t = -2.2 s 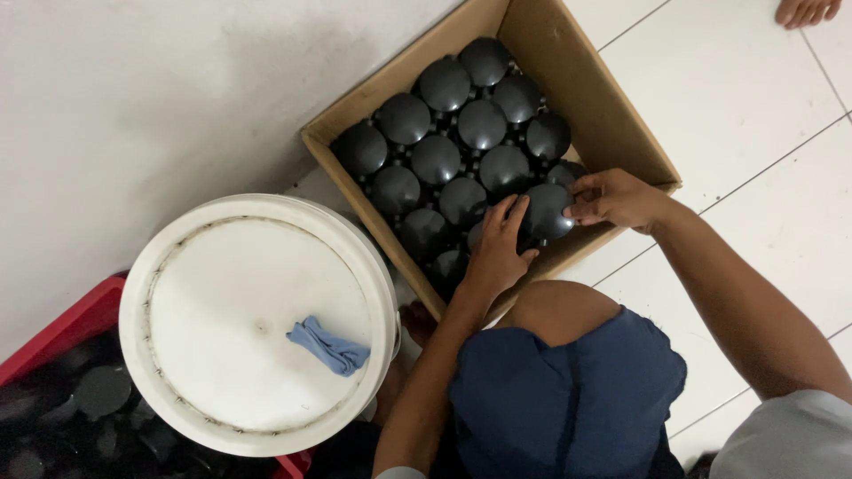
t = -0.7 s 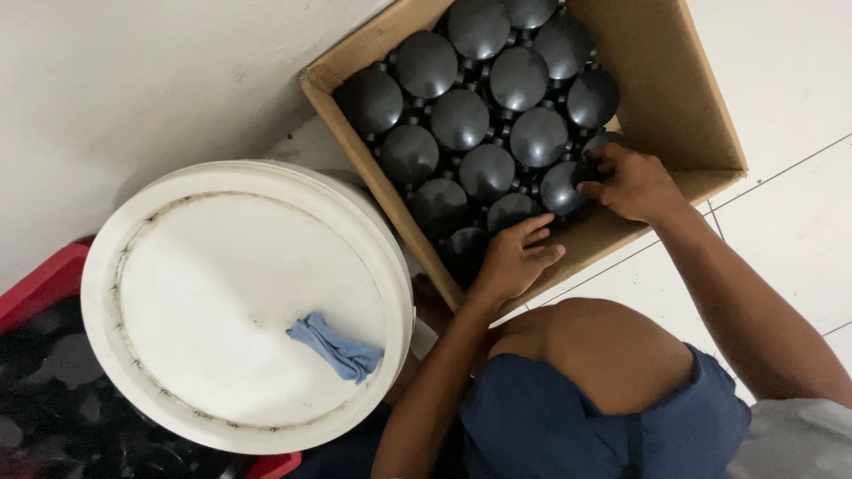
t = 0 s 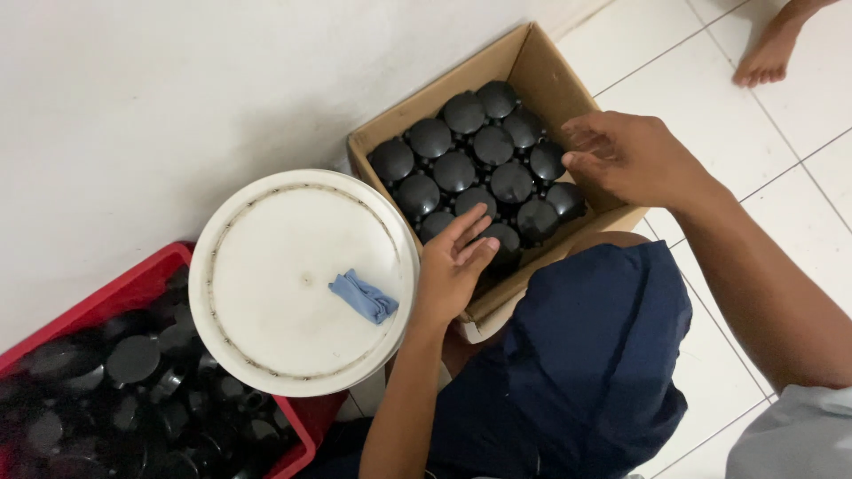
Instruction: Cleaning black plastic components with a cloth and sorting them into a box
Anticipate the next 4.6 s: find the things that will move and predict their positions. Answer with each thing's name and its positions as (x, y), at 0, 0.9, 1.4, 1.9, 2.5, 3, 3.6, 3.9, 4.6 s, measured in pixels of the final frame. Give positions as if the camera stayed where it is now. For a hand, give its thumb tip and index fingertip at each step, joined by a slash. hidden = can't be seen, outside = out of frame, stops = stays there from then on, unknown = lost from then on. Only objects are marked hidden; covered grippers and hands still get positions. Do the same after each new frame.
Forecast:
left hand: (495, 242)/(484, 205) outside/(133, 446) (171, 451)/(153, 472) (197, 447)/(173, 476) (193, 458)/(176, 471) (199, 459)/(179, 469) (284, 443)/(233, 419) (261, 461)/(222, 418) (167, 465)/(130, 465)
right hand: (568, 160)/(565, 132) (166, 447)/(143, 431) (216, 433)/(238, 393) (211, 472)/(211, 415) (200, 429)/(220, 406) (189, 443)/(180, 429) (219, 430)/(195, 434) (298, 422)/(244, 408) (196, 419)/(171, 408)

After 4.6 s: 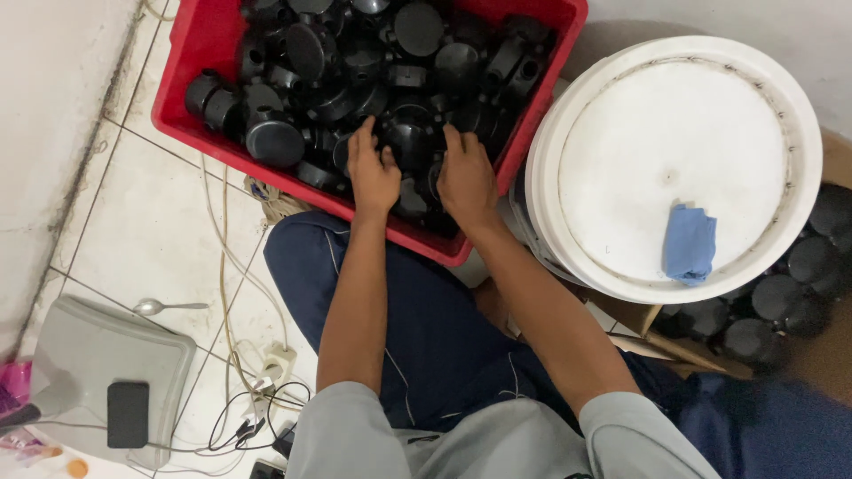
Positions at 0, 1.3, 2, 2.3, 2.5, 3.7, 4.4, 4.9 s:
round black plastic junction box: (410, 133) (464, 153) (692, 200) (715, 198) (703, 190) (709, 202) (700, 200) (698, 202)
small blue cloth: (690, 243) (690, 243) (690, 243) (690, 243) (690, 243) (773, 233) (707, 209) (699, 207)
left hand: (383, 149)/(369, 116) (448, 159)/(446, 127) (675, 221)/(685, 156) (720, 197)/(720, 146) (721, 202)/(710, 147) (691, 248)/(715, 155) (668, 254)/(708, 152) (670, 252)/(702, 144)
right hand: (447, 152)/(451, 123) (475, 175)/(517, 123) (696, 240)/(736, 195) (722, 225)/(757, 189) (726, 219)/(748, 191) (793, 248)/(851, 222) (717, 226)/(722, 213) (708, 232)/(709, 214)

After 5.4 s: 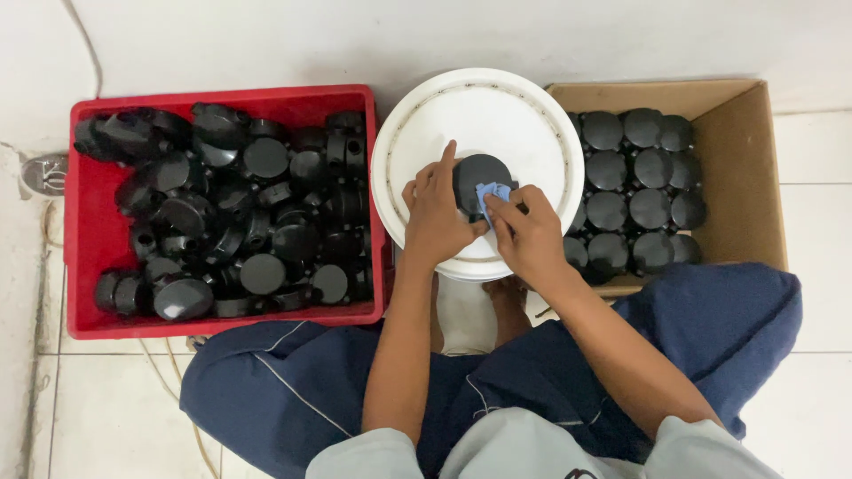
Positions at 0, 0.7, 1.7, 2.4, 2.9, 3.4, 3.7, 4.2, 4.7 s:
small blue cloth: (493, 198) (508, 172) (475, 194) (490, 166) (493, 183) (473, 188) (490, 144) (502, 171) (471, 184)
left hand: (484, 230)/(452, 147) (487, 230)/(441, 144) stops
right hand: (494, 211)/(485, 201) (507, 174)/(500, 165) (480, 203)/(469, 197) (490, 174)/(482, 168) (496, 195)/(483, 187) (480, 208)/(471, 203) (492, 159)/(484, 155) (502, 186)/(492, 178) (474, 203)/(465, 198)

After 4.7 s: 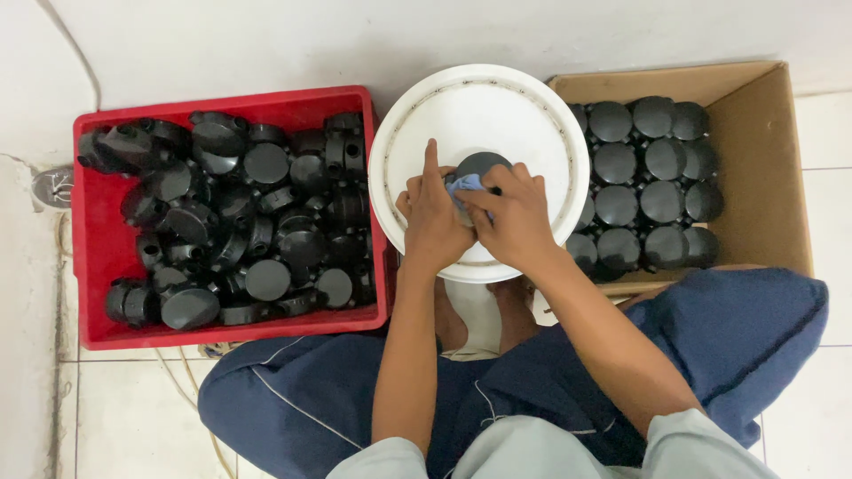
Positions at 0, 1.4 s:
small blue cloth: (465, 189) (519, 175)
left hand: (477, 222)/(430, 147) (482, 211)/(476, 174)
right hand: (473, 205)/(463, 201) (521, 173)/(511, 161)

